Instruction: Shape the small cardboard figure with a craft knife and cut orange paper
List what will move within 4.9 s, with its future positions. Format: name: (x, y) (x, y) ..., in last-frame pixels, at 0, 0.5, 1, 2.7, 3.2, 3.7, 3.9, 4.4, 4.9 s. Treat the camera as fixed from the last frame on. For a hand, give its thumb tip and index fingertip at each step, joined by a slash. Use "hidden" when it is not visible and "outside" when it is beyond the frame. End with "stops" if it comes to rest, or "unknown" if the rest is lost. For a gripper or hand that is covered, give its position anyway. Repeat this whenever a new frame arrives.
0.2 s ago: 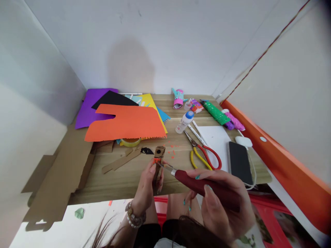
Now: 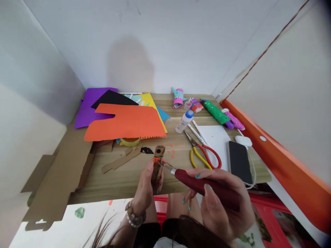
small cardboard figure: (157, 166) (157, 166) (158, 166) (152, 159) (153, 165) (152, 163) stops
craft knife with dark red handle: hidden hidden hidden (267, 208) (223, 161) (197, 134) (188, 131) (185, 132) (185, 134)
left hand: (152, 162)/(164, 165) (155, 162)/(165, 166) (154, 162)/(163, 165) (159, 157)/(160, 160) (163, 169)/(159, 167) (158, 164)/(159, 166) stops

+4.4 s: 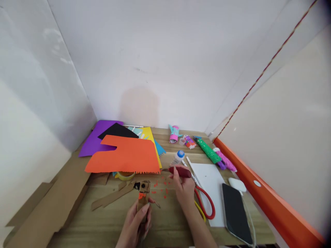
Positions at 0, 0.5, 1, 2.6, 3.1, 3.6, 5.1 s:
craft knife with dark red handle: (177, 171) (176, 173) (177, 173) (180, 195) (179, 196) (179, 196) (180, 179)
right hand: (175, 169)/(173, 168) (174, 172)/(172, 170) (174, 170)/(172, 168) (179, 191)/(178, 192) (178, 191)/(177, 192) (176, 191)/(176, 191) (176, 174)/(177, 175)

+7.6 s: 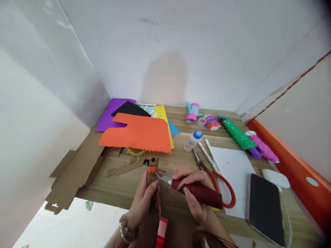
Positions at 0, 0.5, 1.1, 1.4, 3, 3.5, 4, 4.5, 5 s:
small cardboard figure: (152, 174) (147, 175) (146, 175) (146, 175) (147, 169) (147, 169) (145, 169) (146, 169) (147, 170)
craft knife with dark red handle: (188, 189) (192, 166) (187, 164) (189, 164) hidden (181, 181) (179, 178) (181, 190) (179, 191)
left hand: (157, 178)/(158, 171) (154, 179)/(153, 171) (153, 179)/(152, 170) (154, 179)/(152, 170) (154, 176)/(151, 166) (153, 175)/(153, 166) (152, 173)/(151, 168) (155, 175)/(151, 162) (155, 176)/(151, 163)
right hand: (184, 188)/(185, 186) (187, 159)/(189, 161) (179, 158)/(182, 159) (180, 158)/(183, 160) unknown

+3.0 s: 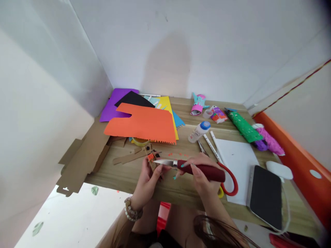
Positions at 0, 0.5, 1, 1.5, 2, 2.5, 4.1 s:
craft knife with dark red handle: hidden (188, 170) (186, 167) (188, 178) (186, 179) (186, 179) hidden
left hand: (160, 165)/(156, 156) (159, 164)/(158, 156) (158, 162)/(156, 158) (161, 164)/(156, 152) (161, 165)/(157, 153) (161, 166)/(157, 155) (151, 163)/(160, 161)

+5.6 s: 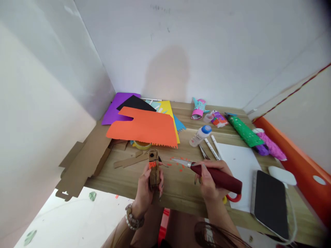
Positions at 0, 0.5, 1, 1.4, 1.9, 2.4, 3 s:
craft knife with dark red handle: (206, 172) (205, 172) (205, 172) (201, 172) (195, 172) (193, 173) (213, 157)
right hand: (200, 165)/(201, 167) (198, 164)/(199, 167) (198, 165)/(199, 167) (193, 166)/(194, 168) (187, 168)/(187, 170) (185, 170)/(185, 172) (211, 157)/(213, 152)

